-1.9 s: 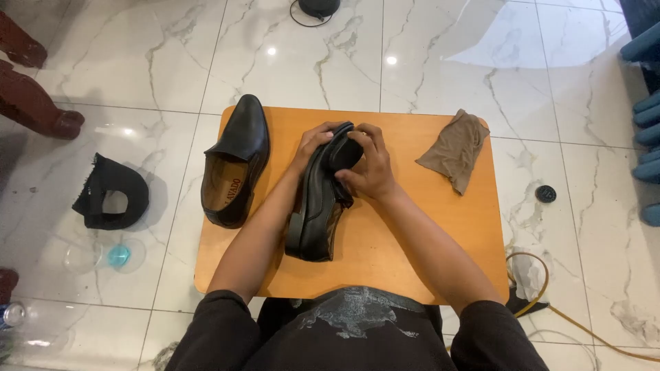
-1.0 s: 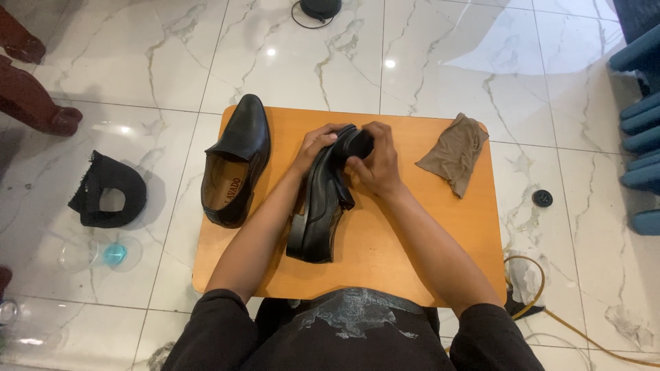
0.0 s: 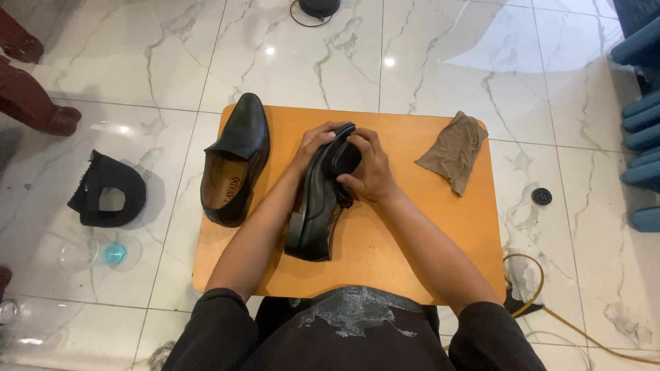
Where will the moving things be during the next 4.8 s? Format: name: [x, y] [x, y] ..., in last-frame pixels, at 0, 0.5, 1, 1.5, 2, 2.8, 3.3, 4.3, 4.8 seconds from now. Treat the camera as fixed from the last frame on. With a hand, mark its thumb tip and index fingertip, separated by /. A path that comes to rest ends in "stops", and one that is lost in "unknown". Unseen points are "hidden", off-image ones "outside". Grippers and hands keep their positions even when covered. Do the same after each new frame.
small black shoe brush: [343, 158] [364, 136] [359, 139] [363, 134] [364, 136] [364, 135] [365, 134] [358, 147] [370, 129]
left hand: [334, 132]/[349, 124] [334, 132]/[349, 123] [337, 136]/[352, 124] [332, 136]/[353, 127] [329, 146]/[353, 137] stops
right hand: [335, 178]/[348, 136] [356, 145]/[371, 120] [355, 153]/[366, 118] [368, 148]/[370, 113] [361, 151]/[369, 115] [363, 147]/[367, 114] [366, 146]/[364, 115] [356, 164]/[356, 122] [369, 135]/[373, 110]

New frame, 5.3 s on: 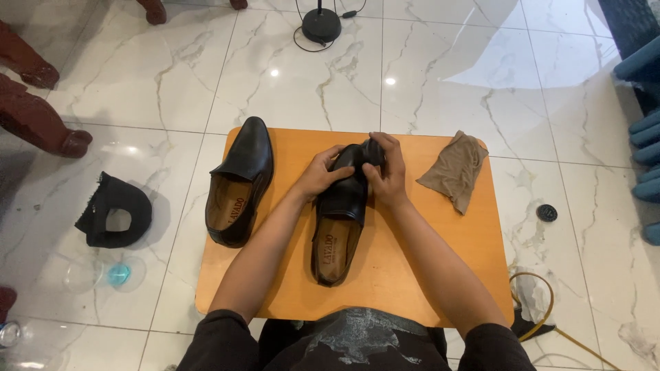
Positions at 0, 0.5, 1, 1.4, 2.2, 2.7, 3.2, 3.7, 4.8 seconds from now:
left hand: [354, 169]/[357, 149] [356, 164]/[357, 157] [359, 172]/[361, 163] [359, 174]/[359, 166] stops
right hand: [366, 164]/[373, 133] [355, 164]/[359, 135] [360, 175]/[356, 144] [363, 151]/[362, 134] [362, 157]/[362, 139] [365, 159]/[367, 137] [366, 160]/[366, 138] [357, 174]/[362, 136] [383, 157]/[365, 142]

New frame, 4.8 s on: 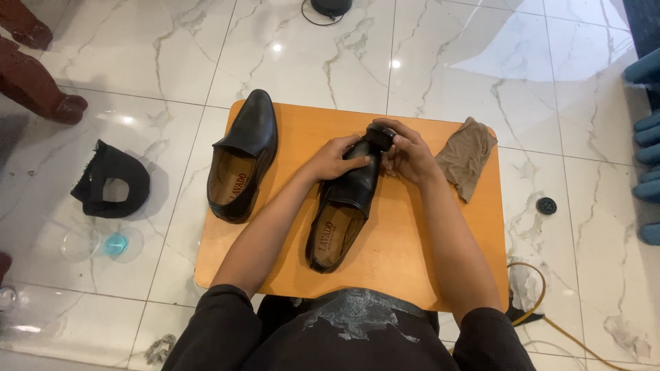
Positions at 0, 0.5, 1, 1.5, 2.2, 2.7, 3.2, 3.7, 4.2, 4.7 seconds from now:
right hand: [394, 138]/[376, 122] [376, 137]/[377, 117] [378, 141]/[380, 118] [383, 139]/[377, 120] [394, 152]/[376, 118] [393, 151]/[379, 120] [382, 157]/[379, 121] [373, 162]/[373, 120] [373, 165]/[373, 123] [369, 165]/[370, 121]

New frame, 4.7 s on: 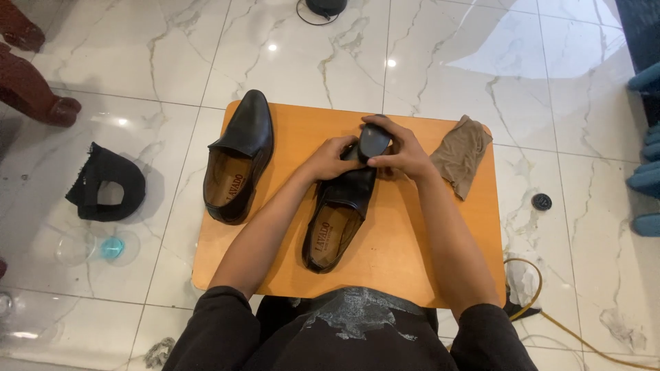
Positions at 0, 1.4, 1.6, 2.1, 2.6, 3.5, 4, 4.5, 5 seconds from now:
black leather loafer: [340, 202] [340, 194] [341, 194] [341, 193] [342, 192] [354, 204] [341, 202] stops
small black shoe brush: [373, 141] [374, 126] [373, 127] [375, 133] [374, 136] [370, 137] [369, 132] stops
left hand: [366, 163]/[365, 149] [357, 141]/[356, 130] [356, 140]/[356, 128] [356, 140]/[356, 129] [355, 141]/[357, 127] [351, 138]/[364, 115] stops
right hand: [365, 164]/[366, 119] [365, 143]/[378, 102] [365, 143]/[379, 103] [363, 145]/[378, 111] [362, 145]/[374, 117] [371, 151]/[372, 116] [378, 139]/[368, 110] stops

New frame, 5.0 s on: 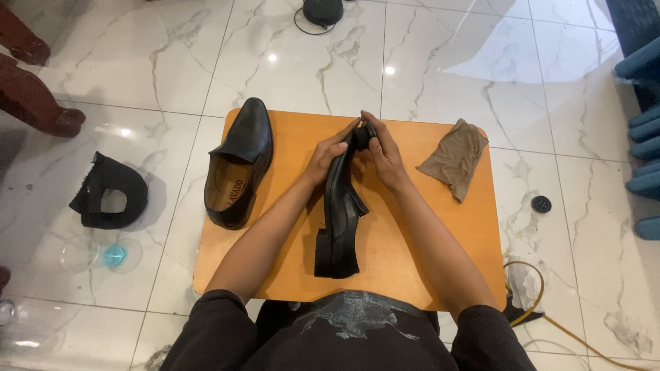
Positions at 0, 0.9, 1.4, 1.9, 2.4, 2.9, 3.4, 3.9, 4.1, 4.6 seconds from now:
left hand: [346, 141]/[358, 118] [347, 139]/[360, 117] [348, 140]/[362, 117] [347, 140]/[360, 118] [347, 139]/[360, 117] [345, 140]/[351, 130] stops

